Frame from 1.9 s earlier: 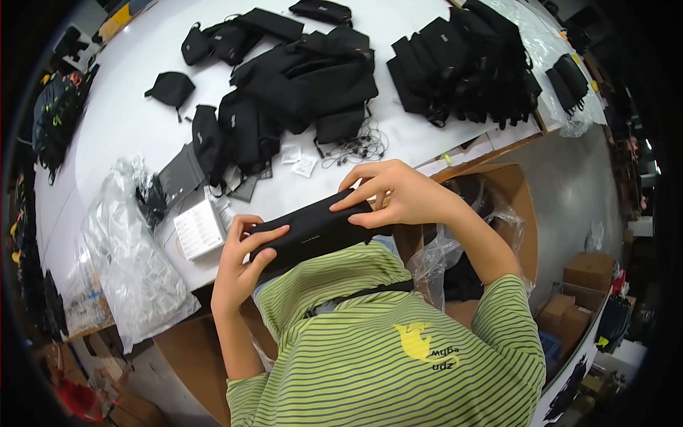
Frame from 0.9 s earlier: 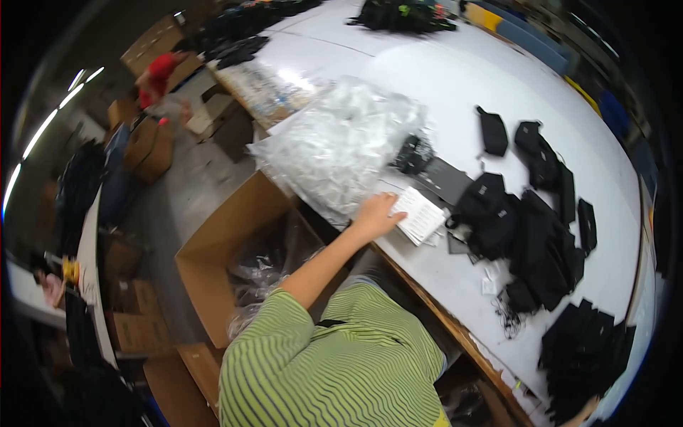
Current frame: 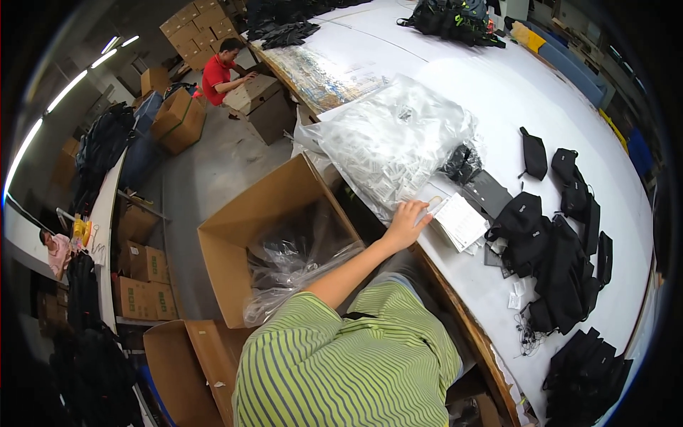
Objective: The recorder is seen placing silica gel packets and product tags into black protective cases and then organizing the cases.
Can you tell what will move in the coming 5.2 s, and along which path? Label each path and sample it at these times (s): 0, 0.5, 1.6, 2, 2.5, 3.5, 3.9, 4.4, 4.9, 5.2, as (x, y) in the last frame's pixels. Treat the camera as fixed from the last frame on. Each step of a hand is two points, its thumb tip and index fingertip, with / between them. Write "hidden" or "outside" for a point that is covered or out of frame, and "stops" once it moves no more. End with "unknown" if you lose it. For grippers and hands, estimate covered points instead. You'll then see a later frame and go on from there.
dark grey and white product tags: hidden hidden hidden hidden (452, 217) (437, 223) (449, 233) (453, 239) (474, 267) (477, 279)
black tag string: hidden hidden hidden hidden hidden hidden hidden (575, 335) (551, 333) (532, 330)
left hand: (430, 218)/(426, 205) (425, 210)/(428, 211) (423, 211)/(427, 213) (425, 214)/(427, 216) (440, 216)/(432, 195) (429, 221)/(435, 208) (453, 237)/(463, 226) (461, 248)/(466, 234) (484, 276)/(488, 262) (487, 289)/(486, 280)
right hand: outside (525, 423)/(534, 419) (529, 422)/(533, 422) (532, 421)/(536, 421) (522, 357)/(525, 353) (519, 356)/(523, 354) (535, 349)/(538, 350) (593, 329)/(603, 322) (569, 330)/(583, 320) (555, 331)/(570, 322)

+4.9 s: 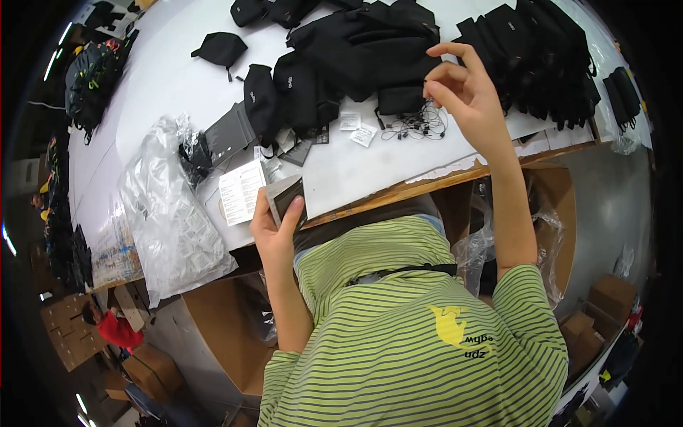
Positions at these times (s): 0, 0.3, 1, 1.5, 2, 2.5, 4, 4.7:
dark grey and white product tags: (287, 203) (303, 203) (336, 211) (369, 188) (348, 180) (345, 188) (353, 232) (352, 200)
black tag string: (423, 115) (402, 144) (349, 183) (349, 207) (358, 171) (356, 173) (355, 206) (365, 186)
left hand: (298, 199)/(286, 184) (316, 198)/(305, 195) (343, 206)/(335, 195) (343, 212)/(357, 212) (358, 192)/(330, 168) (347, 191)/(341, 180) (341, 210)/(350, 207) (265, 150)/(251, 148)
right hand: (433, 83)/(431, 54) (423, 106)/(422, 75) (357, 190)/(350, 158) (358, 202)/(353, 198) (357, 164)/(355, 150) (362, 175)/(365, 171) (360, 207)/(362, 201) (364, 202)/(369, 203)

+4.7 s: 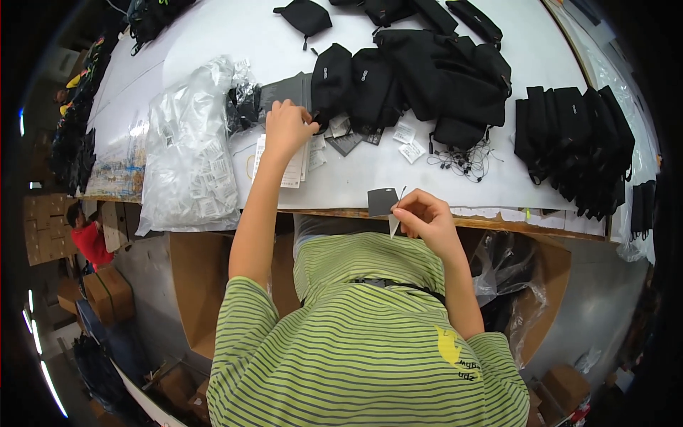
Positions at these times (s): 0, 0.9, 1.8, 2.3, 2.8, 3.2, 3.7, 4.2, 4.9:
black OSMO zip case: (331, 81) (356, 139) (346, 145) (346, 145) (346, 145) (346, 130) (356, 174) (364, 199) (336, 189)
dark grey and white product tags: (384, 204) (399, 186) (386, 186) (388, 187) (381, 202) (390, 218) (403, 229) (419, 244) (444, 211)
black tag string: (401, 196) (380, 197) (387, 202) (386, 213) hidden hidden hidden hidden (411, 190)
left hand: (315, 126)/(304, 118) (363, 201)/(366, 193) (371, 206)/(370, 200) (379, 216)/(377, 212) (382, 228)/(379, 223) (376, 214)/(372, 200) (345, 183)/(353, 168) (351, 213)/(359, 204) (321, 203)/(317, 197)
right hand: (396, 211)/(398, 213) (382, 206)/(382, 199) (405, 203)/(406, 190) (395, 211)/(399, 199) (386, 192)/(386, 184) (373, 156)/(375, 143) (405, 186)/(404, 175) (410, 192)/(408, 183) (419, 225)/(428, 187)

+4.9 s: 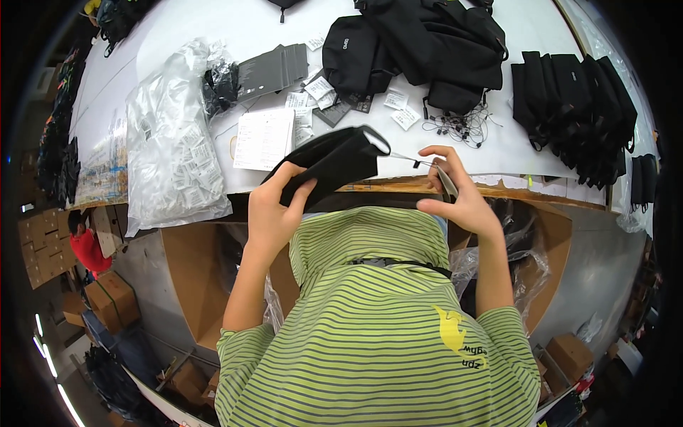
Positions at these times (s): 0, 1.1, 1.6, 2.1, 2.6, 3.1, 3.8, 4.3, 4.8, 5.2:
black OSMO zip case: (326, 165) (359, 231) (371, 210) (379, 218) (374, 158) (326, 146) (356, 160) (332, 129) (372, 165) (428, 179)
dark grey and white product tags: (445, 181) (406, 125) hidden hidden hidden hidden hidden hidden hidden hidden
black tag string: (408, 160) (415, 184) hidden hidden hidden hidden hidden hidden hidden hidden
white silica gel packet: (318, 89) (318, 89) (318, 89) (318, 90) (381, 160) hidden hidden hidden hidden hidden
left hand: (311, 181)/(305, 175) (343, 254)/(337, 241) (358, 227)/(361, 212) (322, 88)/(309, 83) (340, 148)/(319, 112) (323, 146)/(315, 125) (350, 141)/(359, 133) (304, 123)/(319, 113) (322, 180)/(307, 133) (310, 158)/(311, 136)
right hand: (420, 198)/(426, 156) (418, 120)/(398, 138) (382, 217)/(397, 206) (403, 240)/(411, 222) (409, 195)/(418, 181) (408, 159)/(392, 162) (390, 150)/(396, 146) (385, 191)/(373, 154) (429, 178)/(426, 141) (488, 189)/(483, 160)

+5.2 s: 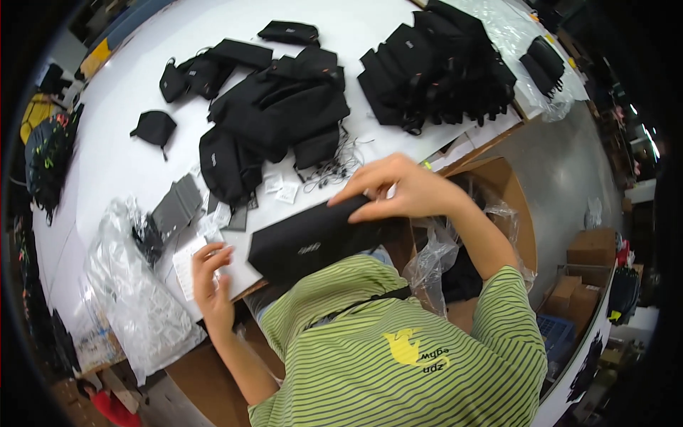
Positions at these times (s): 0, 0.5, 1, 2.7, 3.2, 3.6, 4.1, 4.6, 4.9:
black OSMO zip case: (318, 237) (508, 23) (536, 71) stops
dark grey and white product tags: hidden hidden hidden (221, 274) (227, 269) (232, 264) (238, 260) hidden hidden
left hand: (224, 274)/(220, 255) (182, 276)/(164, 278) (175, 280)/(160, 282) (205, 241)/(207, 232) unknown
right hand: (362, 215)/(342, 197) (517, 51)/(523, 35) (502, 61)/(502, 50) (455, 130)/(461, 122) (460, 125)/(457, 113) (462, 105)/(460, 101) unknown

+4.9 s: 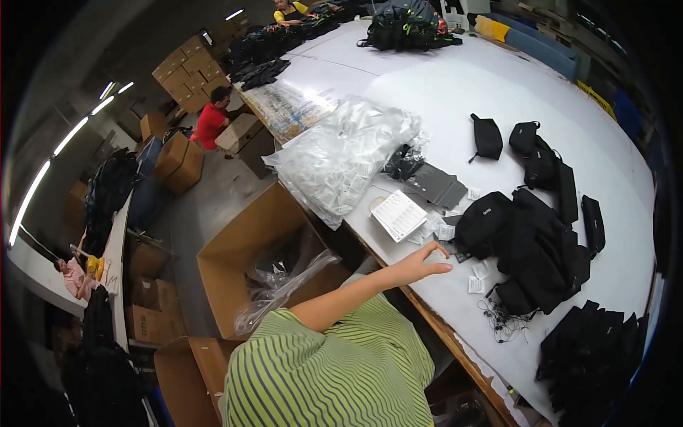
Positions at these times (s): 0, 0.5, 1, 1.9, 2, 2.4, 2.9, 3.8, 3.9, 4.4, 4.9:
dark grey and white product tags: hidden hidden hidden (449, 377) (436, 391) (416, 321) (418, 295) (420, 268) (419, 271) (420, 274) (413, 276)
black tag string: hidden hidden hidden (535, 415) (534, 399) (525, 340) (535, 331) (462, 281) (437, 281) (435, 284) (428, 283)
left hand: (450, 268)/(446, 259) (452, 274)/(447, 265) (446, 267)/(442, 261) (381, 391)/outside (370, 405)/outside (406, 338)/(446, 348) (225, 217)/(203, 212) (427, 276)/(435, 265) (427, 276)/(435, 267) (423, 279)/(431, 267) (423, 275)/(425, 265)

